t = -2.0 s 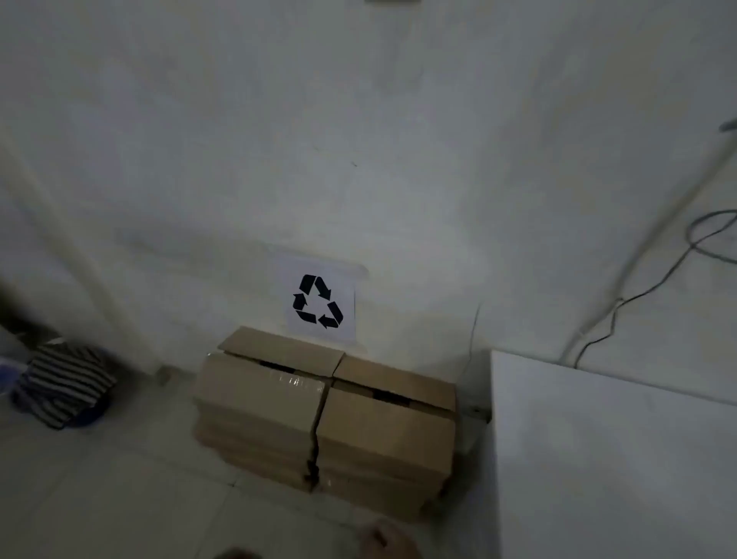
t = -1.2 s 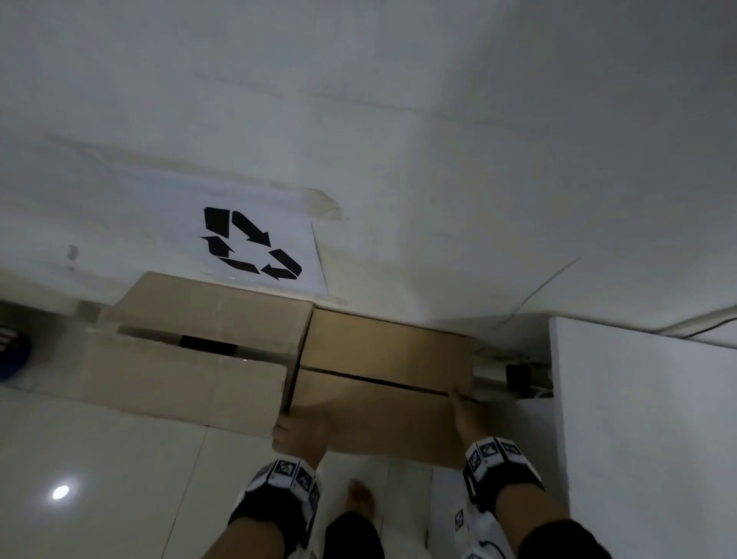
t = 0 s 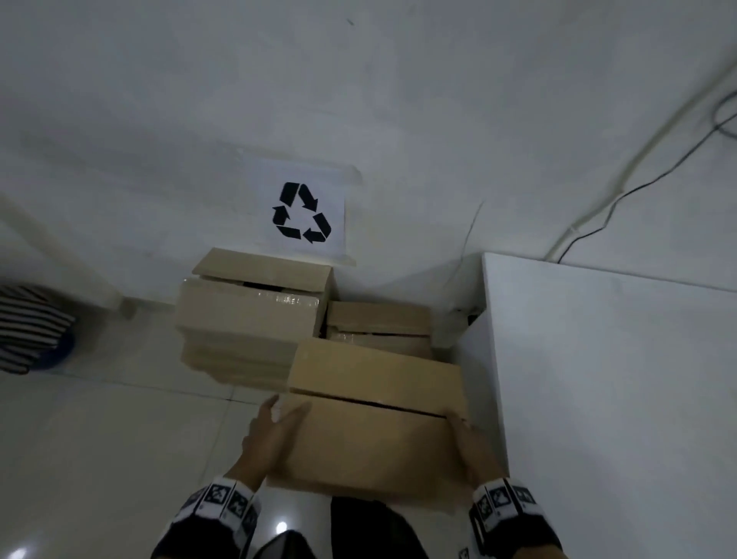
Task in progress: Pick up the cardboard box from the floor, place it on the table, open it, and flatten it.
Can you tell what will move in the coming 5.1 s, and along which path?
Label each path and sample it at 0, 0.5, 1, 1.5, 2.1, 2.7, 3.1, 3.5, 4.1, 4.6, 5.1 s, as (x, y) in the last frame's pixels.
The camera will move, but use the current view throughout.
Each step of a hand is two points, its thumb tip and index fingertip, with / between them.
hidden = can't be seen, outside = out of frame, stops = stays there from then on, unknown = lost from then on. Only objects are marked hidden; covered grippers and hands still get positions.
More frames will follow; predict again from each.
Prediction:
brown cardboard box marked PICO: (374, 417) (448, 410) outside outside (671, 421) outside outside outside outside outside outside
green-handled knife: hidden outside outside outside outside outside outside (700, 360) (678, 354) (732, 411) outside
left hand: (311, 400)/(282, 400) (338, 384)/(316, 394) outside/(668, 393) (662, 420)/(659, 410) (665, 415)/(576, 393) (707, 432)/(637, 399) outside/(702, 380) outside/(692, 382) (729, 426)/(687, 382) (731, 425)/(687, 383) (710, 420)/(685, 385)
right hand: (448, 414)/(444, 426) (576, 412)/(582, 416) outside outside outside outside outside (708, 356)/(701, 380) (691, 354)/(672, 370) (704, 379)/(692, 389) outside

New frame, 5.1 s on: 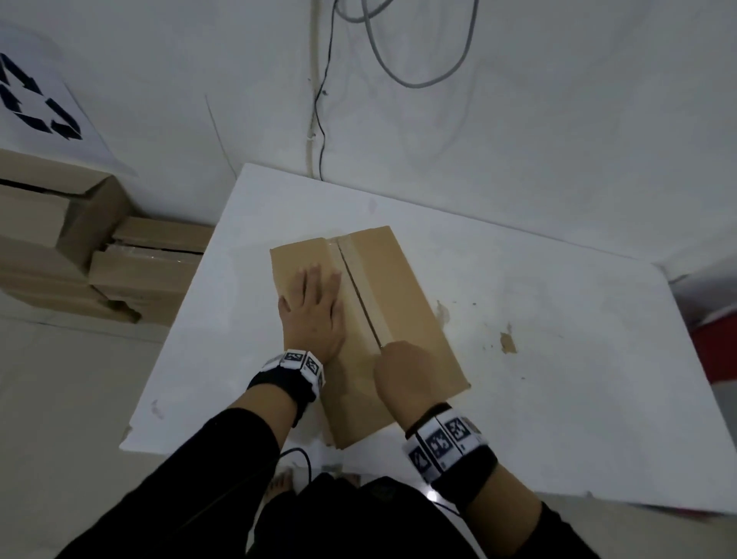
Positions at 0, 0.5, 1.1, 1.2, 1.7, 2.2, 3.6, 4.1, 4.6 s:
brown cardboard box marked PICO: (363, 326) (361, 329) (358, 335) (359, 334) (354, 323) (337, 321) stops
green-handled knife: (380, 349) (405, 413) (442, 371) (439, 374) (429, 354) (432, 379) (435, 416) (433, 421) (430, 415)
left hand: (338, 302)/(335, 274) (333, 301)/(332, 273) (381, 364)/(385, 340) (390, 421)/(389, 379) (371, 432)/(393, 364) (372, 431)/(393, 364) (384, 425)/(392, 370) (395, 397)/(397, 369) (390, 401)/(403, 368)
right hand: (391, 359)/(389, 364) (427, 425)/(415, 439) (446, 381)/(439, 401) (438, 384)/(432, 408) (430, 360)/(424, 380) (440, 384)/(435, 371) (442, 421)/(441, 422) (425, 413)/(437, 406) (423, 401)/(439, 398)

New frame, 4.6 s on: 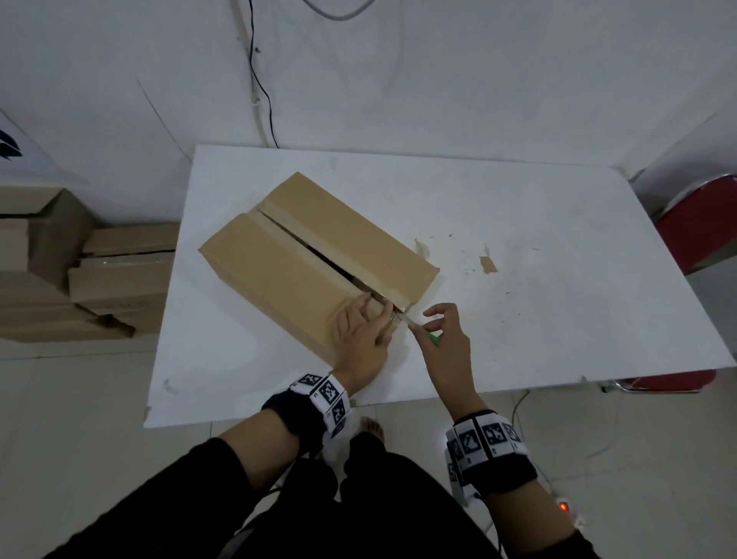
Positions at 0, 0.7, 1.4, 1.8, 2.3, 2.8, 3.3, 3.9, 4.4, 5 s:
brown cardboard box marked PICO: (319, 267) (320, 266) (334, 273) (321, 276) stops
green-handled knife: (424, 332) (436, 242) (450, 247) (433, 281) (411, 259) (416, 266) (444, 288) (450, 272) (448, 276) (452, 252)
left hand: (387, 331)/(393, 299) (361, 269)/(335, 263) (371, 296)/(346, 261) (403, 322)/(379, 270) (400, 322)/(384, 268) (403, 325)/(386, 270) (402, 320)/(385, 265) (428, 304)/(384, 267) (421, 303)/(388, 263) (424, 304)/(384, 257)
right hand: (415, 322)/(429, 315) (451, 255)/(439, 253) (458, 258)/(447, 256) (439, 283)/(432, 287) (422, 253)/(409, 258) (430, 261)/(411, 267) (443, 281)/(433, 287) (457, 268)/(452, 275) (436, 275)/(439, 277) (448, 253)/(450, 254)

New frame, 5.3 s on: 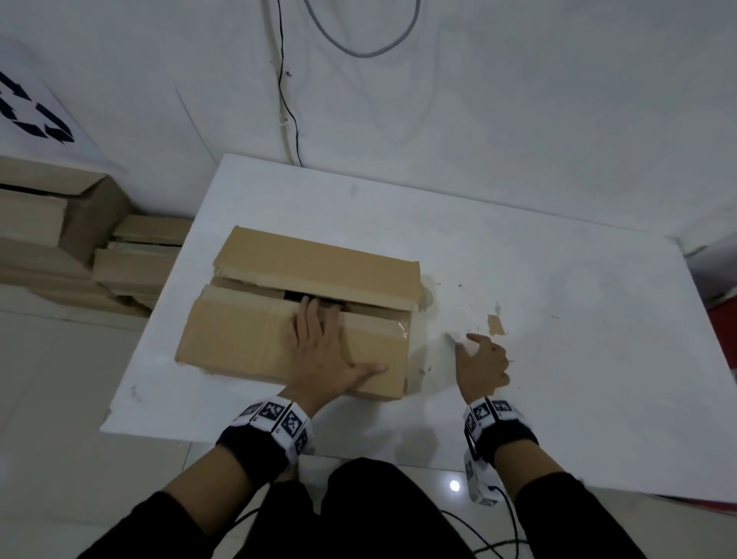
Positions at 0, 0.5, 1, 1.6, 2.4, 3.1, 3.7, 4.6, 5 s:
brown cardboard box marked PICO: (303, 311) (330, 272) (330, 278) (324, 285) (293, 279) (265, 302) (294, 269) (328, 262) (327, 305)
left hand: (387, 368)/(336, 303) (362, 336)/(345, 299) (308, 345)/(313, 277) (187, 257)/(185, 217) (170, 249)/(177, 265) (248, 297)/(254, 254) (286, 259)/(306, 239) (292, 253)/(278, 264) (277, 306)/(236, 295)
right hand: (458, 345)/(465, 341) (447, 244)/(439, 240) (353, 267)/(407, 230) (458, 316)/(455, 275) (294, 339)/(322, 327) (284, 352)/(331, 294) (317, 305)/(358, 256) (372, 262)/(389, 300) (381, 325)/(415, 320)

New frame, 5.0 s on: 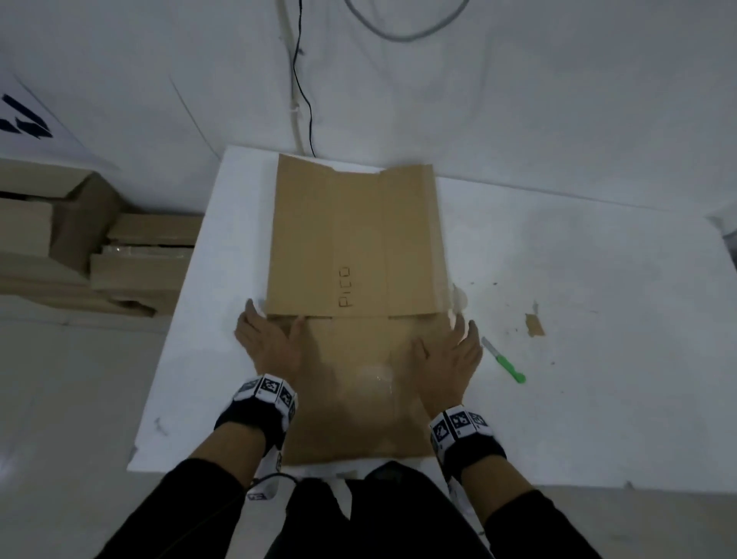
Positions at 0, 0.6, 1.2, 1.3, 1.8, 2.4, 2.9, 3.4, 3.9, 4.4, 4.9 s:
brown cardboard box marked PICO: (357, 313) (357, 304) (360, 283) (360, 278) (365, 271) (370, 265) (366, 293) (368, 383) (542, 402) outside outside
left hand: (303, 318)/(256, 307) (341, 377)/(337, 343) (348, 267)/(340, 238) (348, 267)/(340, 237) (344, 201)/(331, 176) (316, 276)/(290, 254) (298, 285)/(258, 286) (292, 358)/(287, 341) (405, 321)/(399, 298) (628, 328)/(616, 308) (621, 313)/(602, 300)
right hand: (417, 334)/(451, 324) (377, 384)/(383, 350) (369, 268)/(383, 243) (369, 269)/(383, 243) (366, 209)/(387, 178) (418, 282)/(432, 260) (436, 301)/(455, 290) (457, 358)/(456, 344) (604, 349)/(589, 330) outside outside

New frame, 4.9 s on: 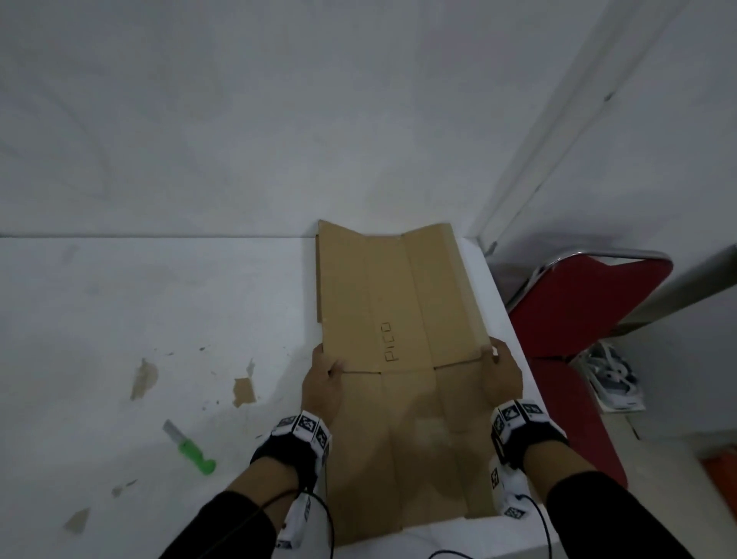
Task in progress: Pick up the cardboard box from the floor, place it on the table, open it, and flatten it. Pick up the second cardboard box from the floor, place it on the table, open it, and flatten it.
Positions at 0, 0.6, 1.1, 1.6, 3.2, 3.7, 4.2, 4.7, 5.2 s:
brown cardboard box marked PICO: (409, 371) (407, 367) (411, 299) stops
left hand: (341, 359)/(333, 346) (315, 418)/(308, 382) unknown
right hand: (484, 342)/(492, 337) (438, 393)/(441, 380) unknown

